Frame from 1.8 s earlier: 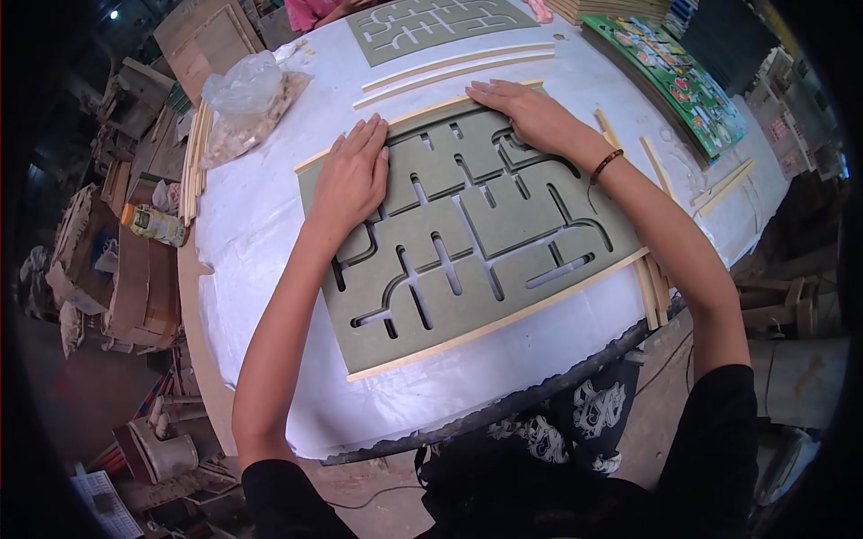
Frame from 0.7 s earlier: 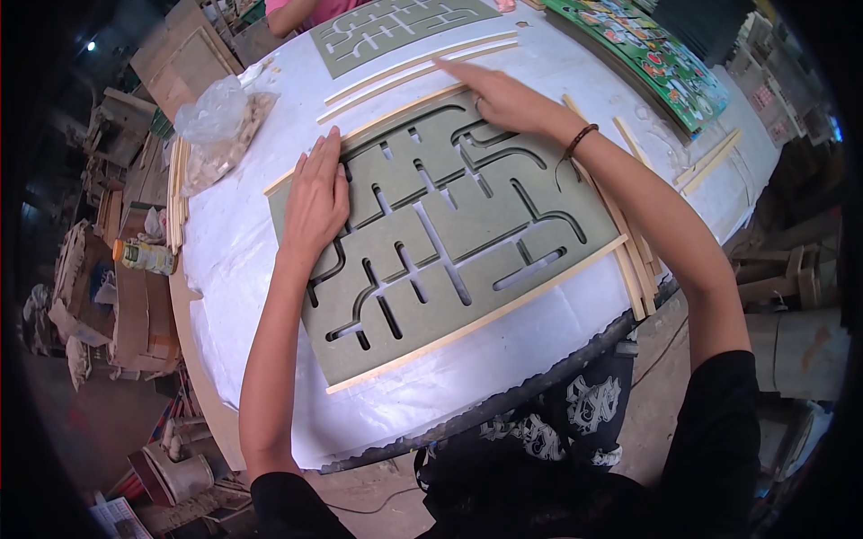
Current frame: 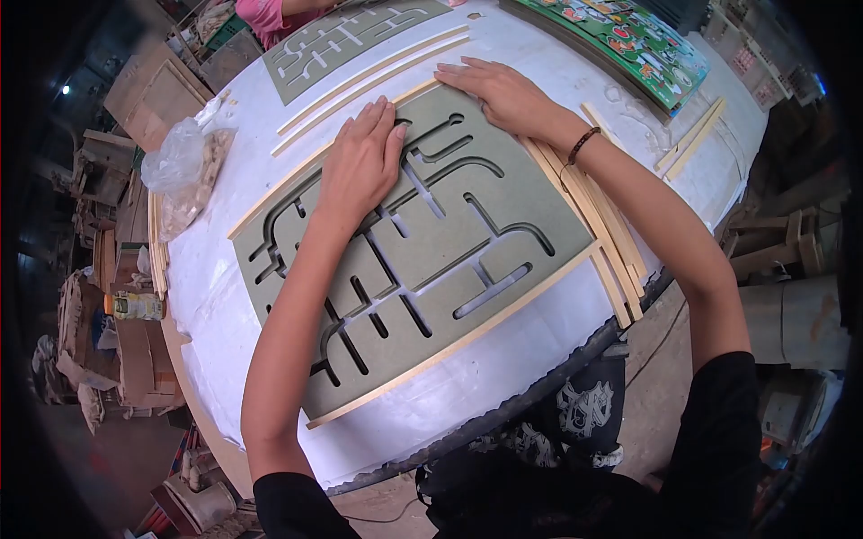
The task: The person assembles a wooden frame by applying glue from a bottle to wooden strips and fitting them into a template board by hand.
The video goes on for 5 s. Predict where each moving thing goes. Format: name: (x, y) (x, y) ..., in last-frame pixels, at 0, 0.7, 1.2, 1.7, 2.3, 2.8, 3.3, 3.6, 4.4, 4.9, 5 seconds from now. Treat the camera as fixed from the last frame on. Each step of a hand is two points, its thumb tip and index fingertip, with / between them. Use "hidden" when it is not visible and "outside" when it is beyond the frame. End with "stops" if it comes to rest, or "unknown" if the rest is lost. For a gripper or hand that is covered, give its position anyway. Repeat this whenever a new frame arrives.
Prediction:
long light wooden strip: (325, 147) (325, 147) (321, 153) (321, 153) (321, 153) (321, 153) (321, 153) (321, 153) (321, 153) (304, 183) (305, 186)
left hand: (399, 130)/(389, 105) (397, 133)/(389, 105) (257, 158)/(255, 137) (257, 389)/(255, 364) (310, 418)/(302, 408) (313, 417)/(302, 404) (272, 411)/(285, 397) (267, 408)/(285, 404) (236, 330)/(245, 328) (234, 255)/(236, 253) (237, 253)/(239, 252)
right hand: (489, 90)/(440, 70) (492, 95)/(445, 68) (467, 88)/(453, 77) (529, 109)/(508, 75) (633, 389)/(627, 343) (700, 426)/(704, 391) (655, 337)/(653, 330) (536, 207)/(545, 213) (318, 264)/(311, 254) (271, 189)/(256, 183) (256, 193)/(236, 194)

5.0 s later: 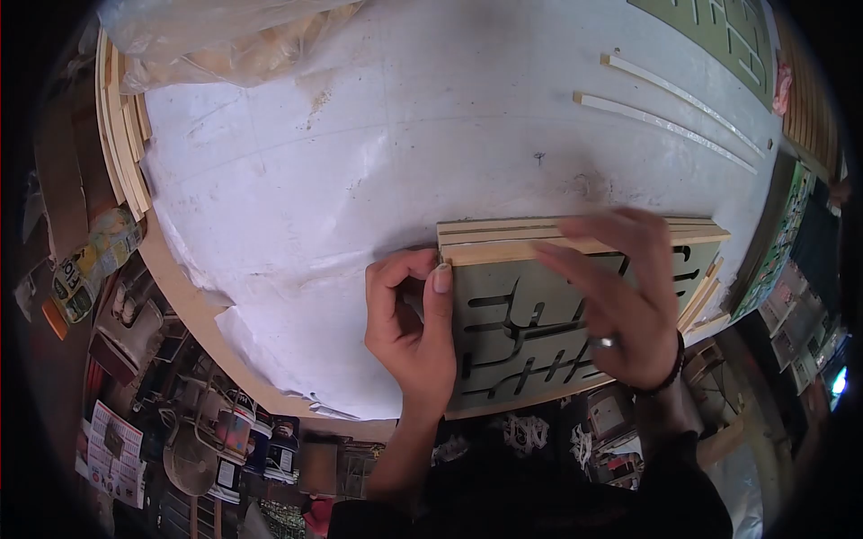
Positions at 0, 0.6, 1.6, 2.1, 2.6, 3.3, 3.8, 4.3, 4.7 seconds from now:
long light wooden strip: (604, 245) (604, 242) (607, 243) (651, 241) (648, 242) (656, 241) (659, 241) (664, 241) (679, 241)
left hand: (435, 272)/(427, 257) (441, 265)/(432, 255) (412, 283)/(396, 257) (638, 271)/(649, 233) (644, 252)/(649, 234) (642, 253)/(650, 234) (639, 256)/(650, 235) (639, 254)/(647, 236) (654, 254)/(668, 218)
right hand: (591, 290)/(556, 252) (561, 271)/(490, 244) (704, 245)/(685, 204) (740, 265)/(747, 248) (724, 243)/(723, 229) (724, 243)/(722, 230) (722, 245)/(721, 231) (720, 245)/(718, 230) (743, 246)/(736, 222)

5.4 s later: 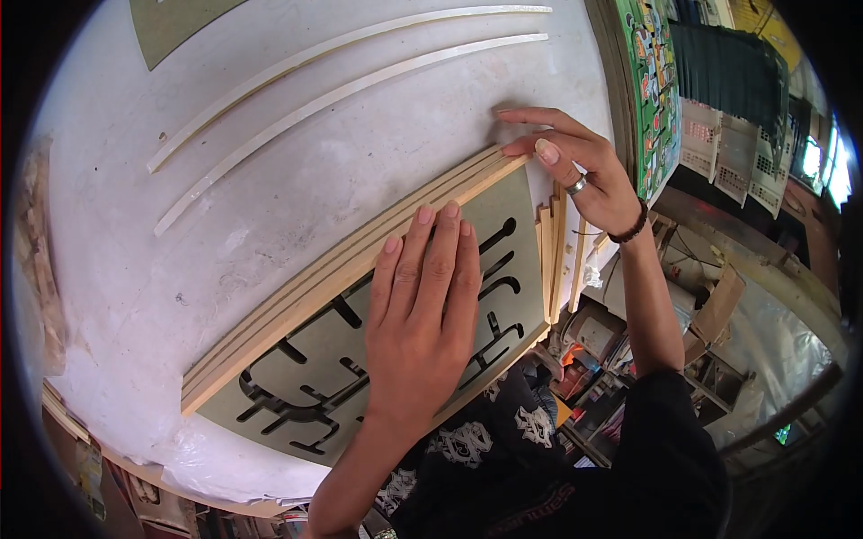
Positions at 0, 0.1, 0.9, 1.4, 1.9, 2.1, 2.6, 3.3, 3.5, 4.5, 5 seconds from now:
long light wooden strip: (360, 265) (358, 267) (351, 275) (353, 278) (350, 285) (348, 288) (306, 309) (330, 283) (330, 283) (354, 249) (364, 251)
left hand: (465, 280)/(461, 234) (465, 280)/(460, 234) (466, 301)/(464, 280) (457, 326)/(456, 314) (450, 330)/(451, 313) (445, 328)/(451, 303) (426, 348)/(425, 306) (379, 473)/(369, 470) (311, 502)/(308, 510) (401, 310)/(372, 260) (396, 304)/(369, 262)
right hand: (544, 153)/(516, 154) (538, 156)/(509, 158) (480, 193)/(449, 193) (414, 250)/(399, 231) (331, 325)/(324, 287) (298, 358)/(293, 310) (231, 419)/(225, 362) (253, 505)/(229, 495) (366, 477)/(378, 460) (497, 231)/(497, 180) (495, 223)/(486, 182)

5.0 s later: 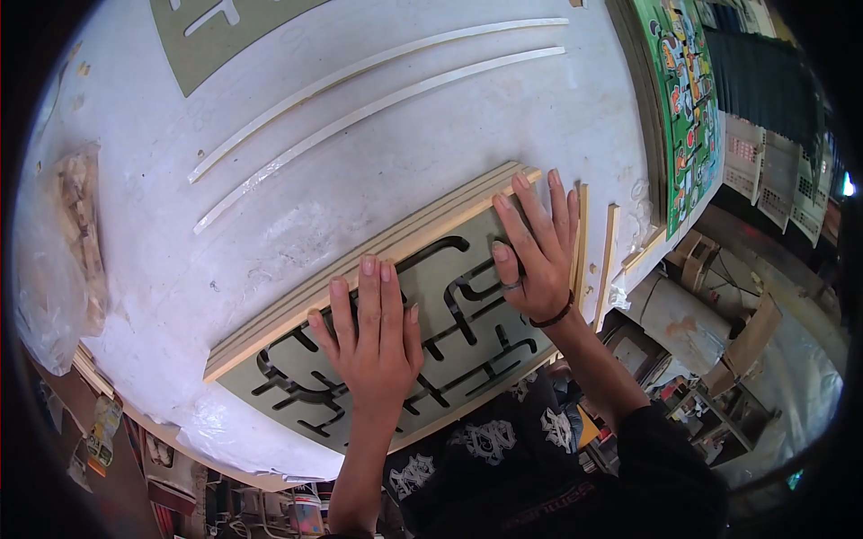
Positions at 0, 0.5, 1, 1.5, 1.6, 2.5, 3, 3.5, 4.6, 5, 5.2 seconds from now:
long light wooden strip: (382, 257) (382, 264) (381, 264) (365, 281) (365, 284) (342, 291) (329, 296) (325, 290) (334, 241) stops
left hand: (406, 308)/(382, 268) (400, 311)/(380, 269) (401, 324)/(382, 278) (347, 340)/(314, 300) (347, 338)/(319, 298) (327, 367)/(289, 327) (259, 400)/(223, 370) (256, 402)/(219, 370) (261, 415)/(216, 391) (227, 446)/(189, 413) (236, 440)/(197, 410)
right hand: (504, 240)/(496, 200) (505, 239)/(495, 200) (507, 243)/(507, 199) (394, 313)/(374, 278) (396, 309)/(375, 277) (398, 318)/(382, 273) (291, 384)/(258, 350) (239, 376)/(233, 345) (648, 177)/(616, 153) (688, 272)/(656, 260) (671, 332)/(656, 318)

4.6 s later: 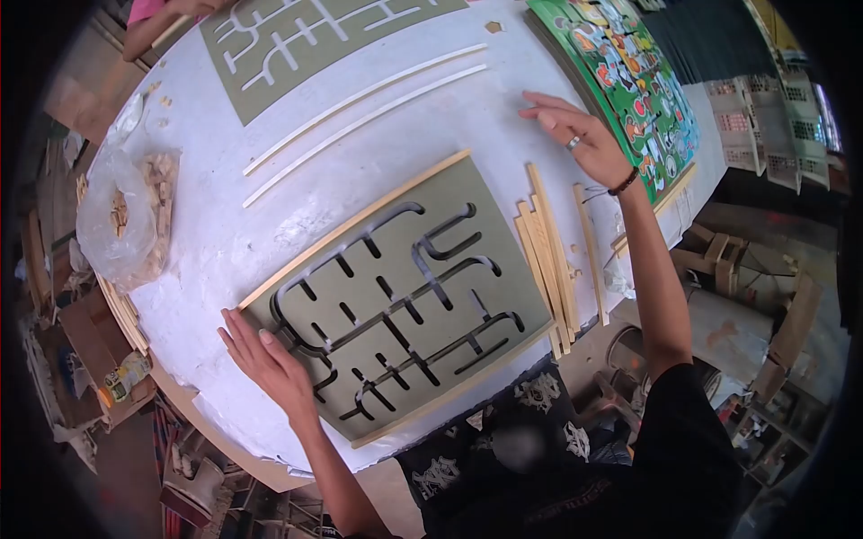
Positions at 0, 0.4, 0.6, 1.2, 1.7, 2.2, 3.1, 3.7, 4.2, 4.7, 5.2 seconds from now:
left hand: (261, 336)/(233, 312) (229, 377)/(207, 349) (240, 380)/(216, 354) (241, 390)/(230, 361) (230, 362)/(218, 338) (236, 358)/(226, 340) (233, 355)/(223, 335) (233, 354)/(220, 330) stops
right hand: (547, 121)/(526, 118) (643, 203)/(597, 195) (648, 271)/(623, 256) (610, 427)/(598, 421) (482, 343)/(484, 334) (238, 342)/(236, 337) (277, 299)/(272, 296) (361, 241)/(357, 239) (441, 194)/(441, 190) (499, 155)/(502, 151) (550, 189)/(561, 180)

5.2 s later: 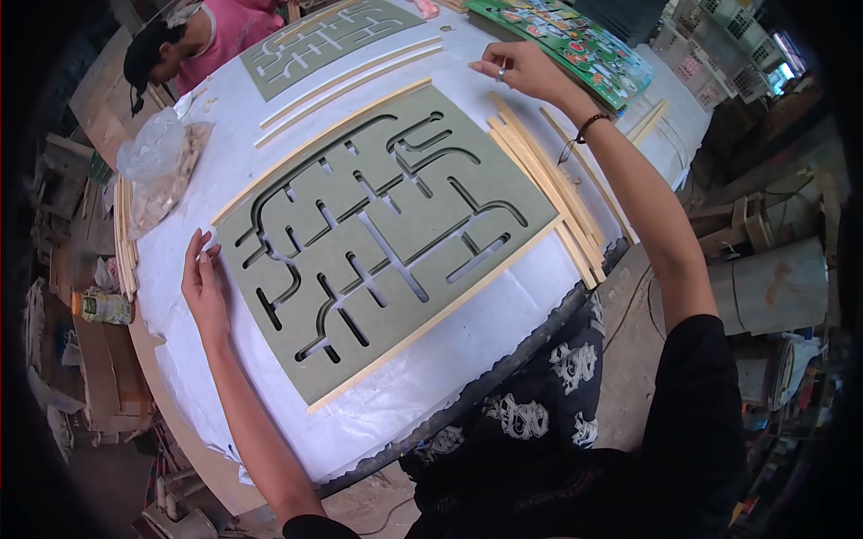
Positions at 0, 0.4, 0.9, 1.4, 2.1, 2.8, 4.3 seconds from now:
left hand: (201, 252)/(200, 229) (199, 253)/(196, 233) (197, 257)/(197, 237) (201, 291)/(201, 273) (204, 309)/(205, 291) (206, 263)/(201, 242) (203, 265)/(204, 245)
right hand: (475, 66)/(491, 72) (651, 112)/(635, 159) (637, 266)/(624, 262) (629, 234)/(624, 228) (631, 267)/(629, 257) (441, 89)/(439, 73) (423, 85)/(420, 74)

